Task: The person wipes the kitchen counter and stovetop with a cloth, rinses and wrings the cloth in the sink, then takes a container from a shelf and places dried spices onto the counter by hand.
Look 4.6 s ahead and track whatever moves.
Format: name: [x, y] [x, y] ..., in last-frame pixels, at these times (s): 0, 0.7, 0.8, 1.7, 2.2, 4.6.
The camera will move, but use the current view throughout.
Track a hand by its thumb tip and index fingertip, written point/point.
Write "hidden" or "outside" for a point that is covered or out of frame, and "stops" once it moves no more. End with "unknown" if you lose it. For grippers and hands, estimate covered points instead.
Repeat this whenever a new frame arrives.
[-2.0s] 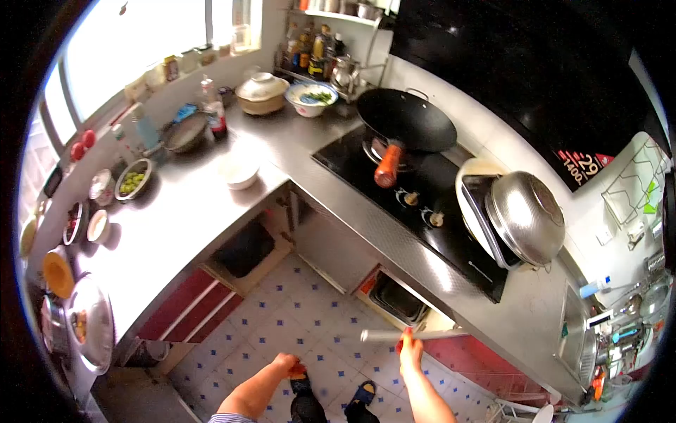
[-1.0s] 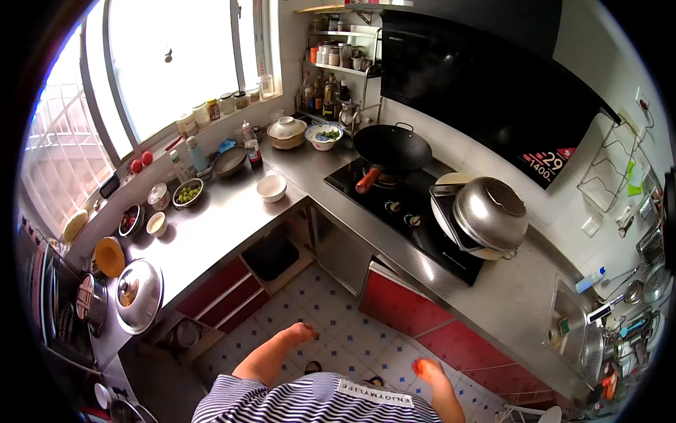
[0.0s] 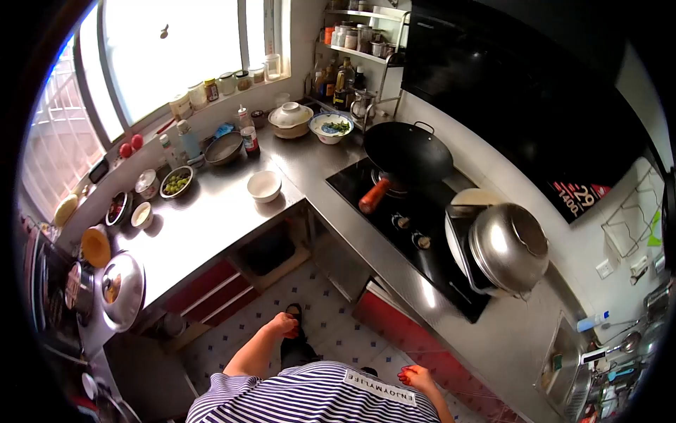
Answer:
black wok with wooden handle: [408, 153] [408, 153] [407, 152] [404, 158] [406, 154] [428, 155]
left hand: [298, 322]/[299, 324] [272, 212]/[279, 220] [272, 212]/[279, 220] [259, 198]/[266, 206] [256, 192]/[264, 199] [523, 354]/[522, 362]
right hand: [405, 369]/[403, 370] [407, 194]/[390, 211] [387, 179]/[380, 193] [391, 180]/[387, 197] [377, 182]/[372, 193] outside

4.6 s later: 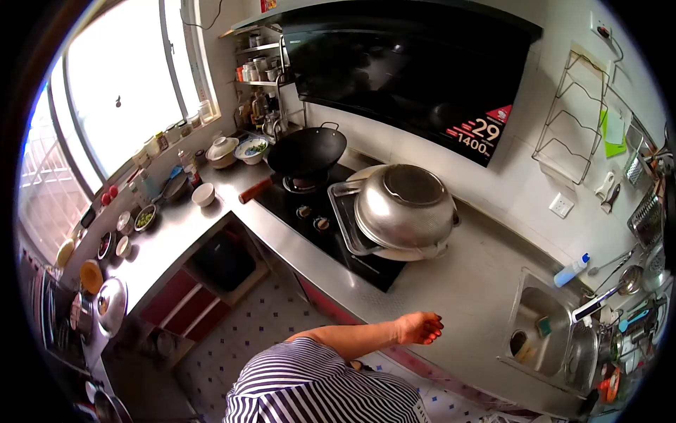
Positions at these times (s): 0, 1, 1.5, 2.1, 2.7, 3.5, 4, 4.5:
tan dishcloth: [524, 350] [524, 350] [524, 350] [521, 353] [542, 333] hidden hidden hidden
steel wool scrubber: hidden hidden hidden hidden [545, 317] [496, 324] [490, 335] [492, 340]
left hand: [439, 318]/[441, 328] [517, 334]/[520, 339] [525, 339]/[529, 342] [529, 343]/[532, 344] [529, 344]/[526, 341] [517, 354]/[520, 346] [519, 358]/[518, 354] [519, 360]/[520, 356]
right hand: outside/[467, 422] [549, 386]/[545, 384] [588, 321]/[589, 323] [526, 353]/[532, 333] [550, 321]/[552, 318] [501, 336]/[506, 317] [494, 343]/[500, 326] [507, 344]/[505, 333]

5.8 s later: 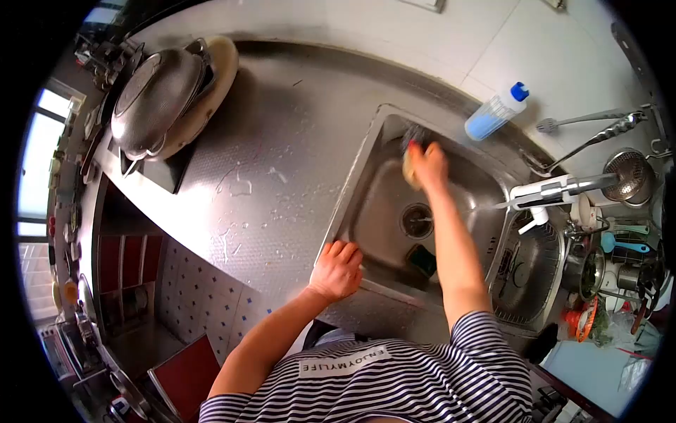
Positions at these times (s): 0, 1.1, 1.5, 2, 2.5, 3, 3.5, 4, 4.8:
green and yellow sponge: [421, 260] [421, 260] [421, 260] [413, 258] [429, 206] [447, 212] [389, 136] [248, 110] [268, 128]
tan dishcloth: [410, 171] [426, 218] [496, 272] [505, 284] stops
steel wool scrubber: [416, 137] [430, 202] [492, 244] [517, 264] stops
thin red string: hidden hidden hidden hidden [236, 168] [236, 168] [230, 165] [226, 162] [201, 191]
left hand: [354, 270]/[358, 258] [358, 270]/[358, 264] [355, 268]/[357, 263] [353, 268]/[354, 260] [353, 269]/[352, 262] [334, 254]/[336, 242] [243, 160]/[244, 155] [217, 179]/[214, 172] [198, 198]/[192, 193]
right hand: [404, 149]/[415, 146] [437, 208]/[443, 213] [512, 257]/[508, 256] [420, 264]/[418, 249] [435, 182]/[425, 191] [455, 191]/[448, 207] [383, 140]/[396, 133] [257, 118]/[251, 108] [276, 130]/[268, 124]

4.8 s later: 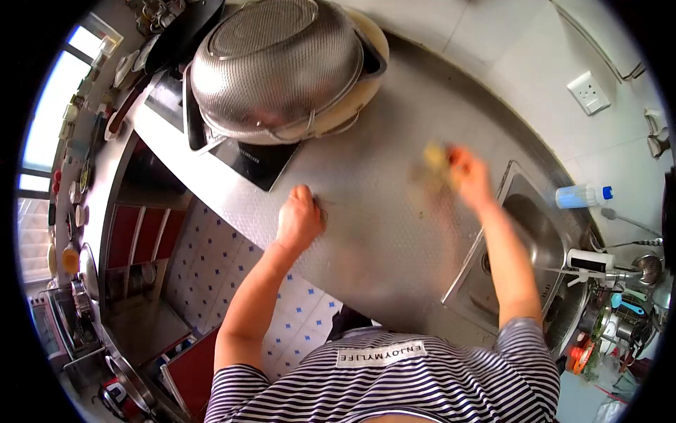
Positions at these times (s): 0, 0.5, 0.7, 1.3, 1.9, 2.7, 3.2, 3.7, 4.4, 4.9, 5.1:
green and yellow sponge: [436, 158] [391, 282] [331, 222] [425, 158] [417, 264] [546, 252] [519, 315] stops
thin red string: [322, 201] [254, 231] [253, 241] [307, 253] [364, 264] [506, 305] hidden hidden hidden hidden hidden
left hand: [313, 207]/[306, 199] [233, 239]/[228, 235] [233, 246]/[229, 245] [287, 247]/[282, 246] [353, 252]/[353, 245] [497, 299]/[503, 296] [573, 300]/[573, 301] [552, 336]/[554, 337] [579, 376]/[582, 379] [568, 366]/[576, 360] [576, 368]/[588, 359]
right hand: [449, 165]/[441, 155] [408, 280]/[395, 281] [348, 229]/[337, 225] [434, 166]/[430, 159] [428, 278]/[427, 269] [552, 249]/[549, 245] [551, 298]/[550, 294] [574, 272]/[569, 269] [556, 371]/[565, 370] [554, 372]/[563, 371] [562, 378]/[564, 376]

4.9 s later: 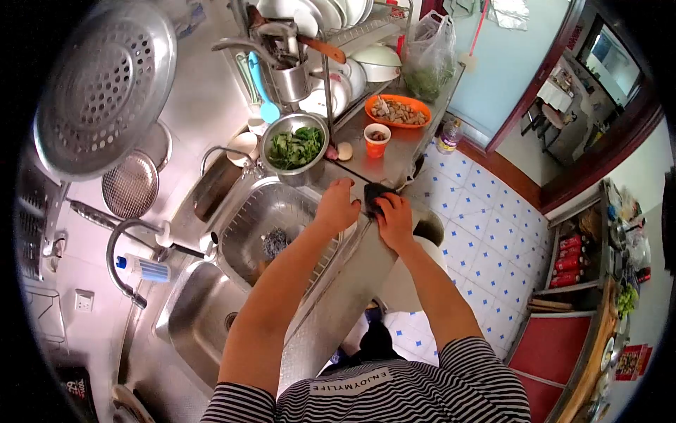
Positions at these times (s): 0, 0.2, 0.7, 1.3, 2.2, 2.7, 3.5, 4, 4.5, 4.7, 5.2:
dark cleaning cloth: [379, 198] [388, 195] [390, 143] [378, 144] [417, 151] [435, 183] [408, 208] [380, 224] stops
orange paper cup: [376, 141] [376, 141] [376, 151] [370, 171] [360, 147] stops
thin red string: hidden hidden hidden hidden hidden hidden hidden hidden hidden [559, 317] [590, 271]
left hand: [356, 205]/[351, 183] [376, 166]/[362, 140] [387, 150]/[376, 128] [382, 170]/[371, 145] [390, 148]/[390, 125] [401, 158]/[399, 156] [332, 315]/[331, 305] [305, 373]/[303, 364] [500, 334]/[506, 329] [554, 316]/[559, 311] [571, 262]/[571, 261]
right hand: [381, 215]/[379, 199] [400, 187]/[402, 175] [393, 139]/[393, 129] [392, 155]/[383, 147] [431, 145]/[424, 140] [450, 177]/[439, 174] [415, 206]/[403, 192] [348, 342]/[322, 319] [509, 341]/[504, 333] [563, 321]/[559, 319] [592, 272]/[591, 271]

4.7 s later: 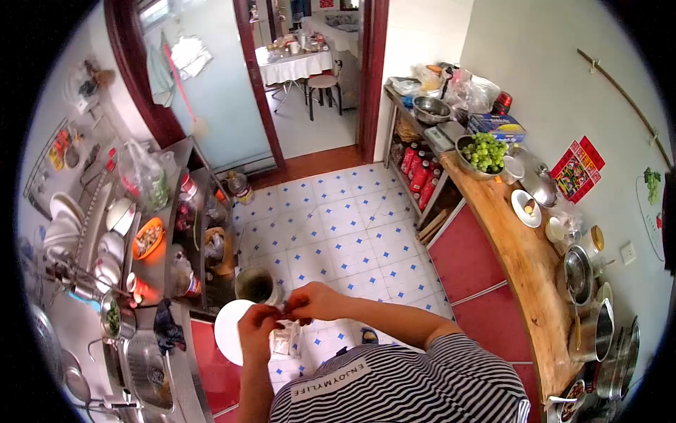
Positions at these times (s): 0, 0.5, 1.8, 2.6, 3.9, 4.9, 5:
thin red string: [283, 314] [370, 197] hidden hidden hidden hidden hidden
left hand: [272, 319]/[273, 310] [318, 224]/[321, 221] [325, 136]/[326, 138] [322, 160]/[324, 162] [327, 163]/[328, 165] [297, 207]/[297, 212] [289, 233]/[290, 238]
right hand: [292, 315]/[290, 313] [373, 196]/[373, 195] [400, 67]/[400, 68] [402, 62]/[399, 61] [399, 64]/[401, 65] [319, 100]/[322, 104] [284, 133]/[287, 135]

